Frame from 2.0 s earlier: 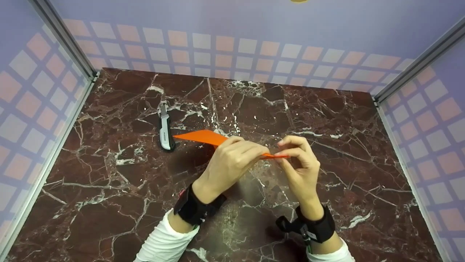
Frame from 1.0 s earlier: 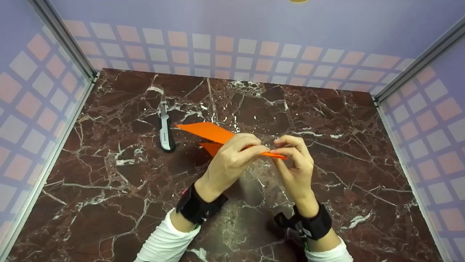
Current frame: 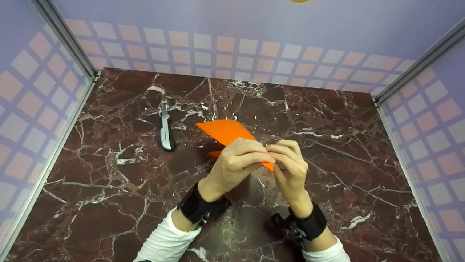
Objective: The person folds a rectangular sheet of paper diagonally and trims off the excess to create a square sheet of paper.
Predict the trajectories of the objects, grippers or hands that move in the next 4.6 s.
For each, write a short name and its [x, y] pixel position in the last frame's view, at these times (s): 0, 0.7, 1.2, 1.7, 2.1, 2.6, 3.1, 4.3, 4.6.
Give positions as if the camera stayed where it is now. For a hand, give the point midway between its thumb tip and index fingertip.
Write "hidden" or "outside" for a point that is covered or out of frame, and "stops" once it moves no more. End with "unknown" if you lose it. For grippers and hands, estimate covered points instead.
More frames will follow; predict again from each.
orange sheet of paper: [234, 134] [235, 137] [240, 140] [241, 146] [237, 144] [242, 141] [235, 135] [217, 136] [197, 173]
left hand: [268, 158] [217, 120] [226, 117] [231, 124] [221, 119] [220, 115] [209, 106] [265, 151] [264, 152]
right hand: [262, 154] [270, 140] [272, 142] [273, 141] [278, 138] [287, 138] [288, 135] [267, 151] [267, 155]

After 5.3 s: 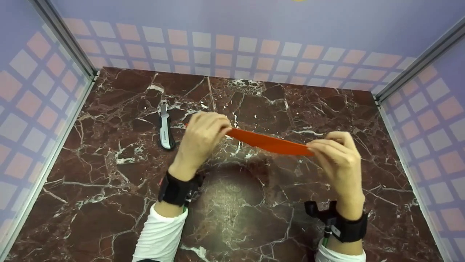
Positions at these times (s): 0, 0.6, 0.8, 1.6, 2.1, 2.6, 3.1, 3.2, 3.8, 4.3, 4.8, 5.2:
orange sheet of paper: [265, 143] [278, 144] [277, 144] [255, 132] [265, 120] [259, 128] [258, 130] [258, 128] [255, 116] [258, 108] [261, 113] [261, 115]
left hand: [227, 124] [206, 118] [202, 121] [223, 114] [227, 118] [237, 131] [239, 136] [238, 136] [236, 128] [233, 132] [239, 124] [229, 114]
right hand: [305, 145] [329, 138] [328, 140] [306, 134] [313, 127] [305, 129] [301, 134] [302, 135] [294, 143] [301, 134] [306, 129] [307, 127]

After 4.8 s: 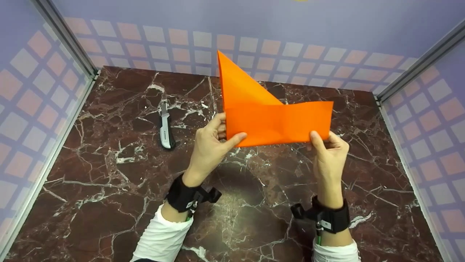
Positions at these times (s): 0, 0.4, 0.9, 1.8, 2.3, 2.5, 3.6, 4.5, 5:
orange sheet of paper: [262, 114] [261, 115] [258, 121] [262, 122] [270, 122] [270, 124] [276, 161] [272, 152] [273, 151]
left hand: [239, 124] [229, 114] [246, 131] [249, 133] [231, 112] [240, 117] [259, 154] [240, 130] [232, 124]
right hand: [307, 129] [308, 127] [306, 129] [305, 131] [315, 144] [298, 134] [273, 155] [299, 141] [301, 137]

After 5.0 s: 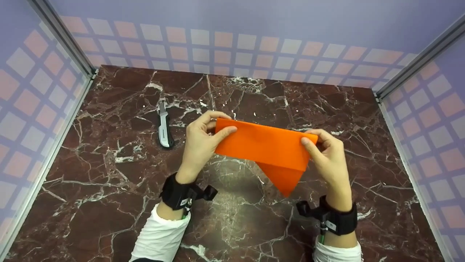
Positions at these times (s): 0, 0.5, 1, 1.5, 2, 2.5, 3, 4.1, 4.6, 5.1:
orange sheet of paper: [271, 149] [265, 154] [261, 166] [260, 168] [260, 168] [258, 167] [257, 165] [263, 159] [267, 152] [265, 154]
left hand: [230, 122] [242, 140] [254, 150] [254, 151] [255, 153] [257, 150] [259, 147] [250, 146] [236, 133] [240, 138]
right hand: [299, 135] [281, 142] [269, 144] [269, 142] [266, 144] [267, 144] [264, 146] [272, 144] [287, 140] [278, 142]

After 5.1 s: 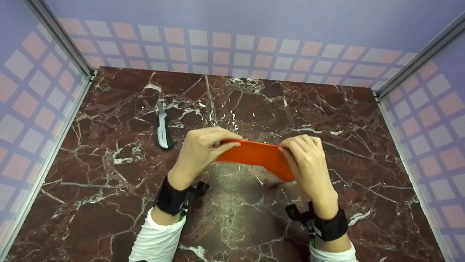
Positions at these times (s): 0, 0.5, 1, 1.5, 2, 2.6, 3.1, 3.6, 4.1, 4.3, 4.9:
orange sheet of paper: [263, 155] [263, 161] [265, 164] [266, 165] [266, 164] [265, 151] [268, 158] [269, 157] [261, 164] [262, 167] [270, 164]
left hand: [238, 139] [254, 148] [257, 147] [257, 147] [256, 146] [232, 129] [238, 140] [249, 144] [256, 145] [258, 148] [249, 146]
right hand: [276, 143] [264, 148] [265, 147] [265, 148] [268, 148] [293, 142] [288, 144] [283, 140] [271, 139] [272, 139] [287, 135]

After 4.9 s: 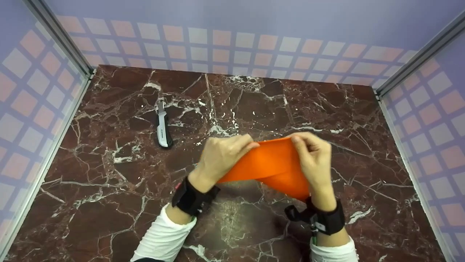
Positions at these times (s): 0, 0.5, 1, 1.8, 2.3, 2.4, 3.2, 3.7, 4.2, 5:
orange sheet of paper: [270, 163] [269, 150] [280, 145] [264, 148] [251, 151] [250, 150] [253, 149] [252, 154] [257, 143] [248, 145]
left hand: [249, 145] [223, 128] [216, 120] [217, 125] [207, 120] [207, 119] [208, 120] [237, 140] [211, 126] [172, 117]
right hand: [287, 133] [301, 129] [311, 125] [292, 129] [279, 136] [278, 135] [281, 132] [269, 140] [286, 130] [272, 139]

